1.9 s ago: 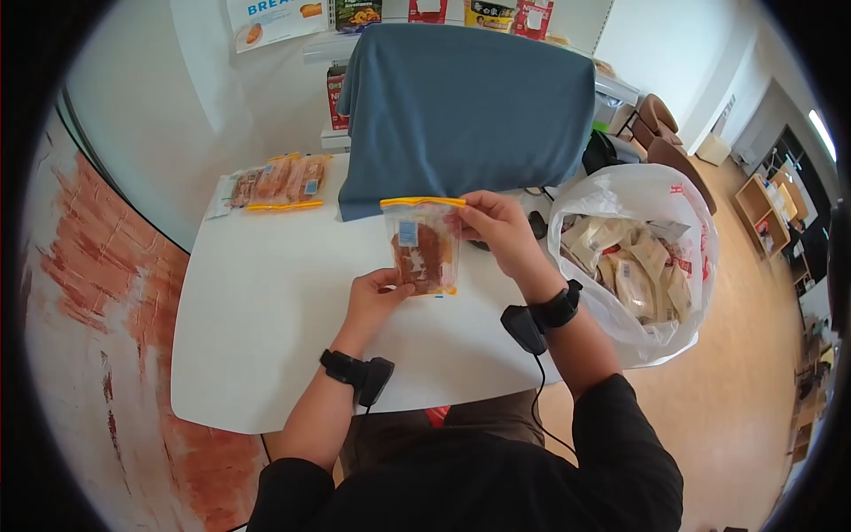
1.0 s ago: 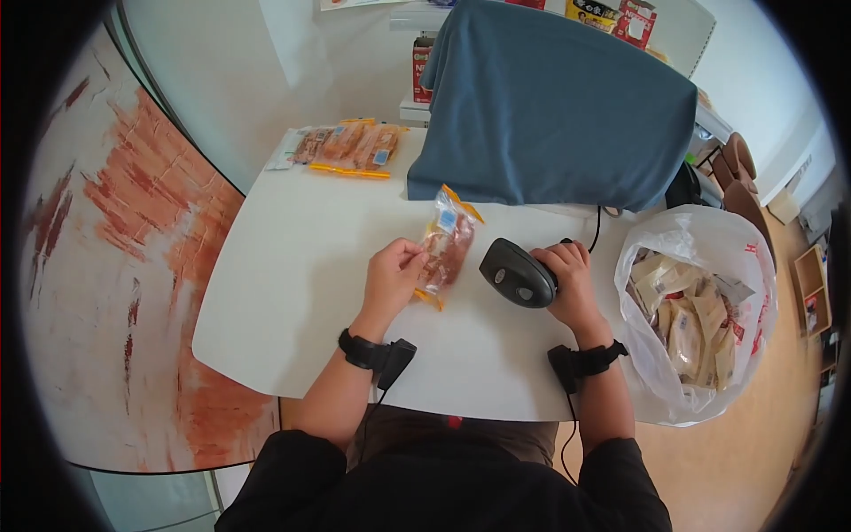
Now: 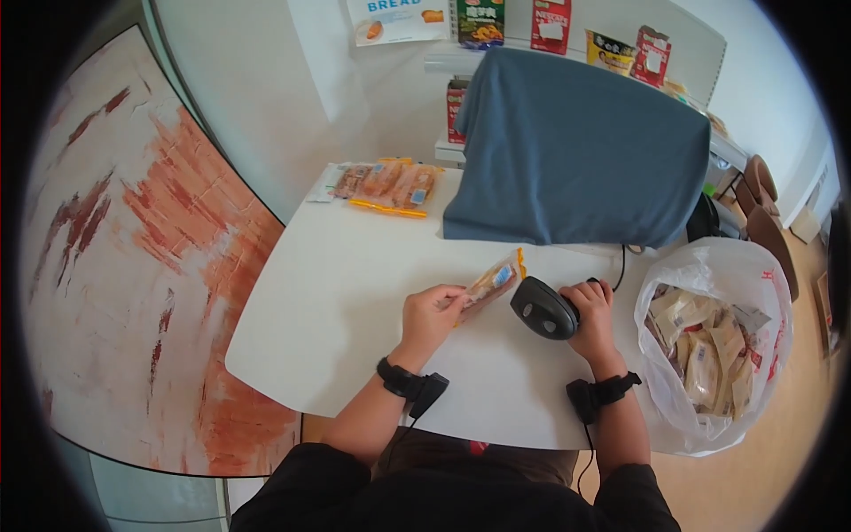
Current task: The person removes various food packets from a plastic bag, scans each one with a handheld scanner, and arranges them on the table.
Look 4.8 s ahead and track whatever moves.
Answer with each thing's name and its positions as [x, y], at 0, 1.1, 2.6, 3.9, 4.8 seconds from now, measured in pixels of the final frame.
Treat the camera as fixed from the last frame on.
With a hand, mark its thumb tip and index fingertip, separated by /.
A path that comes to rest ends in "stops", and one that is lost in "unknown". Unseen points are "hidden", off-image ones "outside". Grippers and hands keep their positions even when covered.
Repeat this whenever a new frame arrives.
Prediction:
clear meat snack packet with orange edges: [489, 285] [487, 286] [299, 221] [297, 230] [297, 230]
black handheld barcode scanner: [555, 307] [555, 308] [577, 274] stops
cream snack packet: hidden hidden hidden [675, 313] [503, 316]
left hand: [463, 297]/[463, 293] [461, 299]/[460, 293] [293, 235]/[296, 233] [493, 310]/[500, 306] [496, 304]/[504, 299]
right hand: [565, 314]/[563, 297] [562, 315]/[562, 299] [601, 301]/[599, 261] [696, 336]/[696, 318] [546, 317]/[538, 301]

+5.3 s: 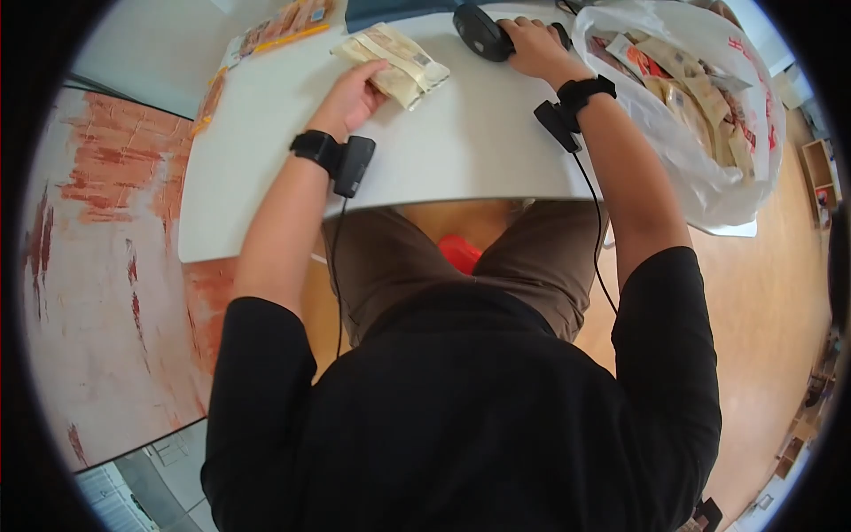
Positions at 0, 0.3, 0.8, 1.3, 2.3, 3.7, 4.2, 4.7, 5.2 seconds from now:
black handheld barcode scanner: [497, 35] [514, 54] [501, 40] [465, 47] [460, 51] [491, 34] [496, 36] stops
cream snack packet: [394, 65] [392, 77] [365, 58] [377, 35] [374, 35] [362, 50] [259, 84] [238, 72] [234, 83]
left hand: [382, 61]/[390, 56] [386, 73]/[386, 73] [357, 57]/[362, 55] [366, 37]/[373, 35] [367, 40]/[372, 39] [341, 46]/[351, 45] [251, 75]/[244, 68] [240, 89]/[237, 80] [312, 45]/[314, 38]
right hand: [520, 52]/[503, 27] [540, 68]/[516, 38] [524, 52]/[506, 28] [483, 54]/[468, 34] [471, 59]/[463, 40] [514, 52]/[496, 9] [521, 49]/[502, 18] [520, 48]/[500, 18] [513, 50]/[505, 17]

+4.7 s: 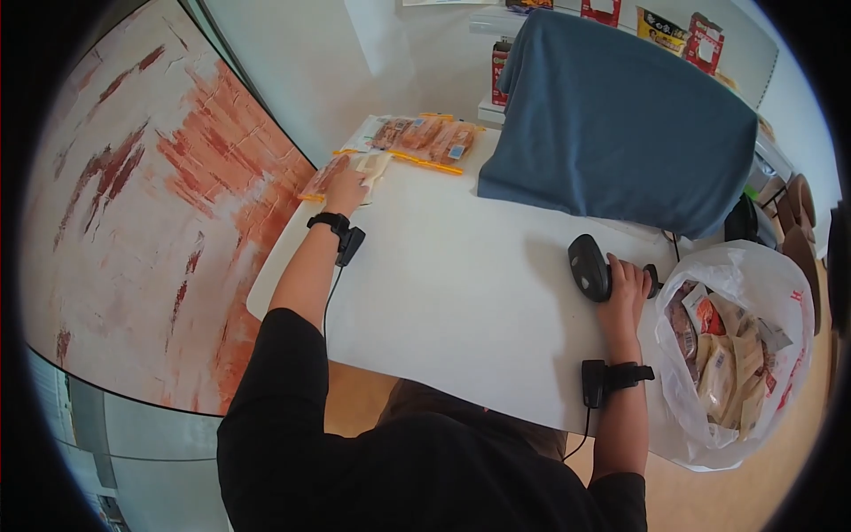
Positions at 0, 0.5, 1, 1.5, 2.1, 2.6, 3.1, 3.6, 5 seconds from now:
black handheld barcode scanner: [601, 271] [601, 271] [601, 271] [601, 271] [601, 271] [603, 271] [579, 290] [577, 287] [614, 258]
cream snack packet: hidden hidden hidden [748, 342] [531, 253] [529, 242] [508, 219] [520, 229] [519, 230]
left hand: [364, 189]/[364, 177] [449, 217]/[452, 204] [525, 270]/[534, 265] [531, 281]/[542, 275] [521, 265]/[538, 257] [527, 268]/[526, 245] [508, 250]/[497, 224] [514, 256]/[509, 226] [513, 259]/[507, 231]
right hand: [614, 289]/[612, 255] [609, 287]/[616, 254] [732, 356]/[745, 332] [759, 341]/[756, 347] [550, 291]/[539, 276] [614, 290]/[612, 260] [583, 292]/[585, 278] [578, 293]/[582, 276] [626, 285]/[629, 241]

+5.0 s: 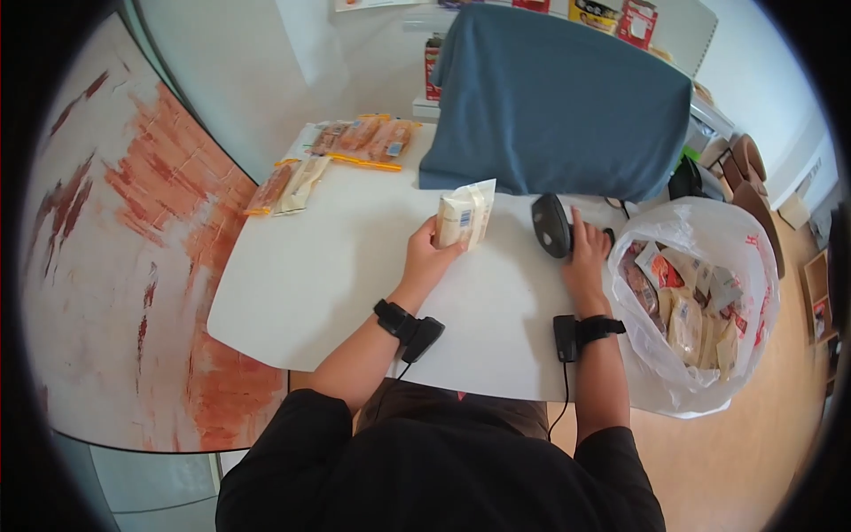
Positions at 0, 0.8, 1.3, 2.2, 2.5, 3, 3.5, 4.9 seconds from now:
black handheld barcode scanner: [562, 230] [564, 235] [564, 235] [564, 235] [564, 235] [564, 235] [563, 234] [519, 258]
cream snack packet: [465, 215] [341, 186] [336, 182] stops
silver foil snack packet: [723, 289] [723, 289] [723, 289] [723, 291] [728, 281] [506, 304] [449, 225] [443, 209]
left hand: [463, 243]/[453, 217] [348, 213]/[343, 192] [394, 211]/[388, 192] [450, 251]/[456, 248] [454, 256]/[460, 252] [500, 303]/[507, 285] [433, 216]/[441, 224] [425, 216]/[431, 226]

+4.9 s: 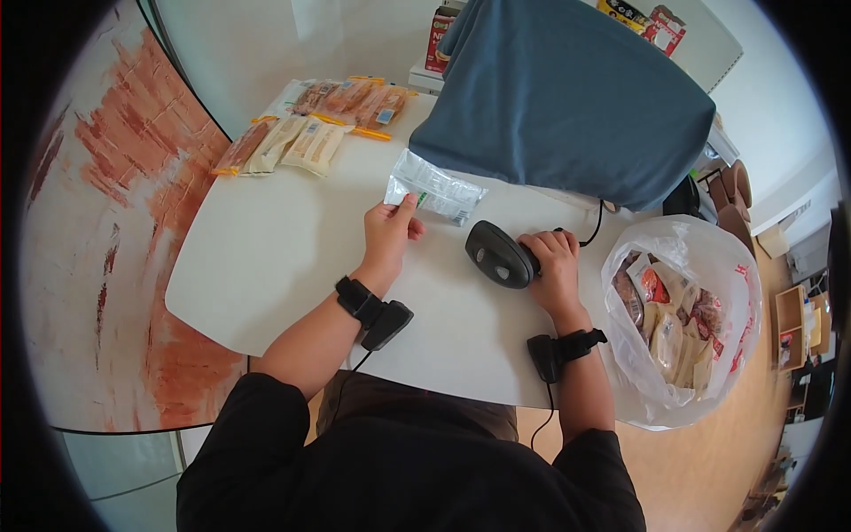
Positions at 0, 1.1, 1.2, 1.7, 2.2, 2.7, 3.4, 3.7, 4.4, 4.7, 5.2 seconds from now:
black handheld barcode scanner: [511, 253] [528, 240] [538, 232] [547, 228] stops
silver foil snack packet: [435, 189] [439, 192] [438, 190] [437, 193] [415, 233] [380, 177] [354, 165] stops
left hand: [414, 195]/[419, 206] [419, 196]/[422, 209] [418, 196]/[422, 209] [416, 198]/[420, 207] [401, 208]/[397, 194] [376, 218]/[389, 204] [542, 298]/[558, 285] [651, 475]/[682, 459] [640, 447]/[637, 430] [527, 470]/[565, 441] [453, 267]/[459, 251]
right hand: [529, 261]/[524, 242] [549, 257]/[542, 231] [558, 257]/[551, 225] [569, 254]/[569, 215] [568, 253]/[566, 219] [567, 253]/[566, 220] [567, 252]/[566, 219] [570, 250]/[565, 217] [561, 254]/[566, 222] [562, 256]/[565, 222] [675, 317]/[678, 292]

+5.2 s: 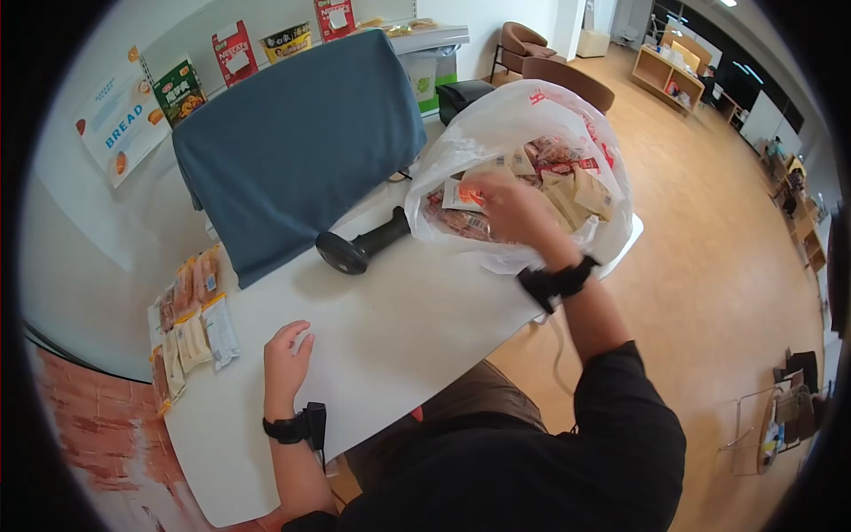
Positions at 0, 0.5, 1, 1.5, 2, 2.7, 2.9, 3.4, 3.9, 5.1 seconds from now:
black handheld barcode scanner: [358, 247] [358, 247] [358, 247] [358, 247] [358, 247] [358, 247] [358, 247] [350, 249] [342, 281] [355, 250]
cream snack packet: [593, 194] [584, 188] [382, 259] [313, 317] [333, 303] [291, 322] [307, 320] [286, 307] [269, 305] [252, 308]
left hand: [311, 340]/[306, 327] [314, 343]/[321, 339] [319, 349]/[326, 350] [301, 330]/[312, 326] [309, 338]/[324, 346] [306, 333]/[307, 322] [312, 334]/[315, 323] [293, 326]/[297, 317] [279, 323]/[281, 316] [255, 327]/[258, 317]
right hand: [489, 200]/[466, 184] [588, 182]/[591, 184] [401, 225]/[398, 221] [327, 292]/[322, 285] [362, 281]/[377, 273] [322, 311]/[333, 326] [326, 311]/[334, 322] [385, 249]/[353, 234] [350, 278]/[337, 267] [384, 250]/[355, 234]

